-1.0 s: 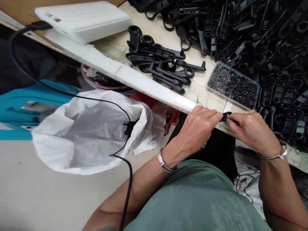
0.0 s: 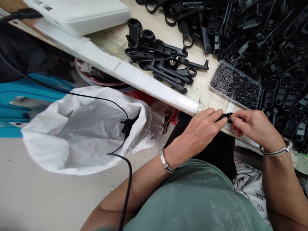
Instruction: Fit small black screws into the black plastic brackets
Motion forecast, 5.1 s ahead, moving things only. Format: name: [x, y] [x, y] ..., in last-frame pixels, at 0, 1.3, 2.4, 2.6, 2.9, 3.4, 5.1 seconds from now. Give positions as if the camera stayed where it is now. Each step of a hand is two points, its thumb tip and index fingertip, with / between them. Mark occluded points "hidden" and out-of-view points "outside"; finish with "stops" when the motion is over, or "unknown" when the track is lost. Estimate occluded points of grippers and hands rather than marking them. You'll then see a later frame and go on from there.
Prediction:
black plastic bracket: [224, 117] [220, 124] [234, 126] [238, 128] [236, 128] [247, 131] hidden
left hand: [174, 126]/[179, 122] [170, 120]/[179, 117] [177, 123]/[186, 122] [179, 124]/[189, 123] [180, 126]/[187, 124] [179, 125]/[190, 121] [128, 75]/[135, 64]
right hand: [188, 120]/[188, 130] [180, 118]/[181, 125] [200, 119]/[191, 112] [202, 120]/[192, 113] [200, 120]/[192, 117] [207, 120]/[195, 119] unknown

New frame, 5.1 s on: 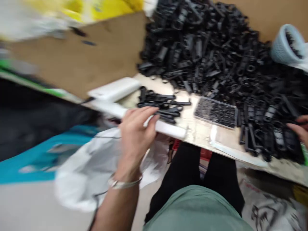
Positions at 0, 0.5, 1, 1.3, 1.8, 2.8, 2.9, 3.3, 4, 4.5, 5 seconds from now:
black plastic bracket: [180, 103] [174, 99] [178, 94] [194, 117] [197, 129] [190, 130] stops
left hand: [113, 116]/[116, 109] [132, 103]/[134, 104] [137, 95]/[140, 83] [153, 117]/[147, 107] [154, 133]/[156, 129] [160, 109]/[162, 116] [159, 109]/[161, 117] [158, 109]/[162, 114] [162, 112]/[160, 114] [158, 120]/[154, 117] [160, 125]/[157, 118]

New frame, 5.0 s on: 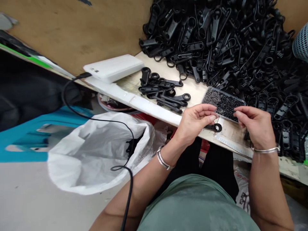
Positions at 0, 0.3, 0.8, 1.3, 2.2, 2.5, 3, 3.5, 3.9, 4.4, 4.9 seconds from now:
black plastic bracket: [212, 127] [212, 127] [212, 127] hidden hidden [205, 127] [205, 129] stops
small black screw: [234, 114] [229, 121] [228, 124] [221, 126] [219, 127] [219, 128] [216, 132] [208, 130] hidden hidden hidden
left hand: [176, 119]/[171, 110] [177, 124]/[174, 112] [179, 126]/[175, 114] [179, 129]/[177, 116] [177, 131]/[179, 120] [169, 130]/[175, 121] [160, 131]/[164, 133] stops
right hand: [189, 113]/[187, 111] [183, 123]/[183, 119] [184, 127]/[184, 123] [178, 130]/[181, 127] [179, 130]/[174, 129] [182, 129]/[178, 130] [182, 134]/[178, 136] [175, 134]/[171, 134] [175, 137]/[173, 138] [177, 136]/[180, 143] [178, 135]/[179, 141]

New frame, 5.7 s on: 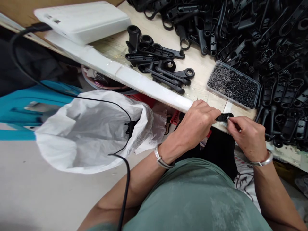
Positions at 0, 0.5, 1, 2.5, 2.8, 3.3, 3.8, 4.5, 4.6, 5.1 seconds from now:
black plastic bracket: [222, 117] [225, 117] [224, 115] [220, 119] [224, 120] [224, 120] [220, 120] [218, 120] [218, 120] [211, 115]
left hand: [169, 117]/[170, 120] [168, 119]/[172, 121] [174, 125]/[173, 125] [173, 125]/[171, 126] [170, 121]/[174, 122] [169, 122]/[177, 123] [170, 121]/[174, 126] [168, 120]/[175, 123] [168, 120]/[175, 123] [171, 119]/[178, 120]

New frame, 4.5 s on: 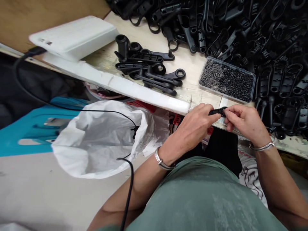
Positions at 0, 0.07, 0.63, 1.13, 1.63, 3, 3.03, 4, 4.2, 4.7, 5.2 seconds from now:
black plastic bracket: [217, 112] [218, 113] [203, 115] [196, 115] [197, 115] [237, 105] stops
left hand: [163, 118]/[172, 120] [163, 118]/[172, 120] [166, 116]/[174, 117] [147, 142]/[151, 142] [158, 136]/[160, 137] [158, 141]/[158, 143] [158, 141]/[158, 143] [167, 152]/[170, 150] [187, 156]/[184, 154] [176, 124]/[182, 122] [170, 104]/[171, 104]
right hand: [179, 114]/[179, 121] [179, 113]/[179, 121] [178, 117]/[175, 117] [177, 117]/[176, 116] [176, 114]/[175, 114] unknown

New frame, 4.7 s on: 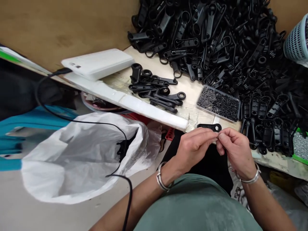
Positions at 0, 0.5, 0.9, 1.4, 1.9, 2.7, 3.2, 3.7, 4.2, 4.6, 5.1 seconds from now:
black plastic bracket: [209, 127] [209, 127] [209, 127] [209, 127] [209, 127] [209, 127] [209, 127] [209, 127] [196, 125] stops
small black screw: hidden hidden hidden [230, 104] [223, 116] [207, 122] [206, 124] [205, 131] [212, 134] [210, 126] [206, 124]
left hand: [169, 138]/[174, 138] [164, 123]/[165, 122] [168, 125]/[165, 124] [169, 127]/[167, 125] [172, 128]/[170, 126] [168, 131]/[170, 130] [166, 131]/[169, 130] [166, 138]/[171, 138] [161, 138]/[165, 134] [162, 133]/[163, 132] [162, 134]/[163, 132]
right hand: [173, 133]/[172, 140] [184, 110]/[183, 110] [188, 108]/[184, 108] [186, 109]/[186, 105] [181, 122]/[181, 119] [170, 129]/[174, 126] [170, 130]/[170, 130] [169, 138]/[169, 139] [176, 139]/[175, 140] [176, 132]/[175, 134] [172, 131]/[171, 133]

